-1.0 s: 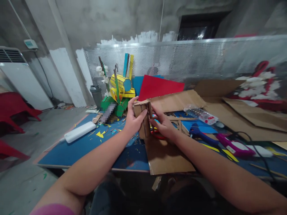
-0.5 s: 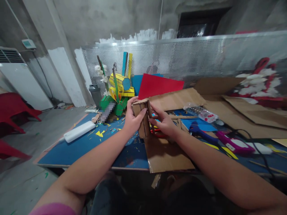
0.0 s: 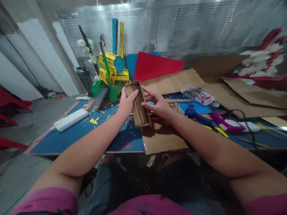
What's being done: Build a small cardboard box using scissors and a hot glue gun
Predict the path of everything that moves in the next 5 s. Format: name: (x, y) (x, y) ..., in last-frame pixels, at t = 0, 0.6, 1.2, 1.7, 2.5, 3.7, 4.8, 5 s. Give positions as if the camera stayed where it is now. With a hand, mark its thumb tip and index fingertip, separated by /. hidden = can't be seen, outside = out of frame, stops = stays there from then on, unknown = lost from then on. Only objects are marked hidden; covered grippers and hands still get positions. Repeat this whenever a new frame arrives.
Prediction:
half-round cardboard box body: (139, 105) (138, 107) (135, 115) (134, 119) stops
taped flat cardboard strip: (146, 105) (147, 108) (151, 102) (150, 107) (150, 108) (136, 112) (136, 104) (133, 107)
red and yellow scissors: (152, 112) (152, 112) hidden hidden hidden (149, 115) (159, 84) (157, 89)
left hand: (138, 89)/(133, 87) (138, 90)/(132, 87) (140, 96)/(137, 94) (140, 90)/(141, 87) (138, 87)/(137, 91) (144, 97)/(143, 97) (140, 91)/(139, 94) (139, 91)/(138, 94)
right hand: (141, 105)/(139, 86) (142, 102)/(140, 87) (149, 95)/(145, 91) (145, 99)/(143, 101) (144, 101)/(148, 105) (156, 117)/(156, 114) (159, 94)/(162, 87) (159, 96)/(160, 88)

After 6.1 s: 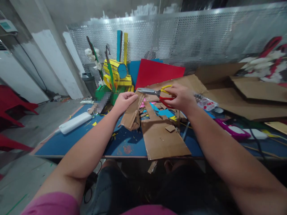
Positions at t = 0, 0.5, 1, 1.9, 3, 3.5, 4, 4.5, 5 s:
taped flat cardboard strip: (132, 110) (132, 111) (133, 110) (133, 112) (143, 122) (142, 122) (142, 115) (141, 103) (154, 91)
red and yellow scissors: (158, 93) (158, 94) (159, 94) (159, 93) (157, 94) (161, 92) (161, 91) (154, 98) (180, 83)
right hand: (163, 99)/(162, 94) (162, 99)/(161, 93) (162, 99)/(164, 98) (163, 98)/(162, 94) (151, 98)/(155, 105) (154, 101)/(157, 102) (154, 99)/(158, 103) (148, 105)/(152, 107) (165, 88)/(175, 91)

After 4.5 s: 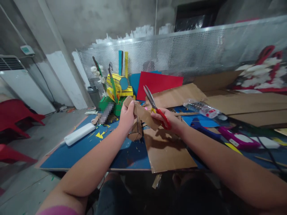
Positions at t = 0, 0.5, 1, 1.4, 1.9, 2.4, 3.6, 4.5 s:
taped flat cardboard strip: (142, 113) (154, 102) (158, 100) (147, 103) (139, 102) (138, 102) (138, 102) (135, 100)
red and yellow scissors: (155, 108) (178, 93) (180, 92) (166, 100) (148, 112) (149, 112) (151, 113) (152, 113)
left hand: (136, 98)/(134, 101) (140, 101)/(137, 104) (149, 113)/(144, 99) (147, 110)/(142, 100) (140, 111)/(139, 99) (138, 110)/(138, 99) (140, 109)/(138, 100) (135, 107)/(133, 97)
right hand: (149, 116)/(154, 117) (165, 99)/(175, 101) (168, 95)/(175, 99) (157, 103)/(163, 105) (145, 121)/(154, 119) (145, 120)/(156, 120) (145, 119)/(157, 121) (148, 119)/(158, 119)

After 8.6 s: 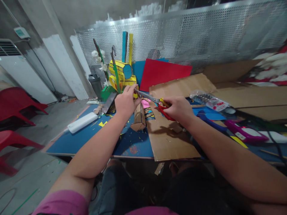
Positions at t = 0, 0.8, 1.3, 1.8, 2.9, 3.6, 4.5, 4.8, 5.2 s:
right hand: (155, 106)/(164, 109) (150, 110)/(161, 110) (150, 110)/(160, 109) (150, 110)/(164, 111) (153, 108)/(168, 109) (153, 107)/(169, 109) (153, 108)/(168, 109) (154, 109)/(169, 109) (153, 107)/(168, 109)

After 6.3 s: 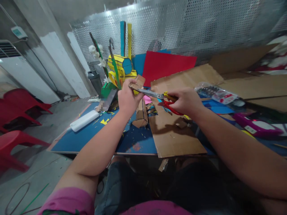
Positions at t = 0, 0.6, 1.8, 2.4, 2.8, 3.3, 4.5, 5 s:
taped flat cardboard strip: (139, 82) (140, 83) (139, 83) (139, 83) (148, 90) (151, 91) (158, 95) (153, 95)
red and yellow scissors: (161, 97) (161, 97) (160, 98) (161, 99) (171, 100) (161, 123) stops
left hand: (142, 90)/(136, 84) (143, 91)/(136, 84) (142, 93)/(137, 84) (142, 91)/(136, 84) (139, 90)/(139, 85) (139, 92)/(142, 86) (158, 99)/(154, 101) (152, 98)/(148, 102)
right hand: (156, 103)/(174, 103) (156, 103)/(172, 104) (154, 104)/(170, 105) (154, 105)/(169, 105) (163, 108)/(170, 105) (168, 112)/(167, 112) (195, 102)/(199, 103) (212, 121)/(216, 116)

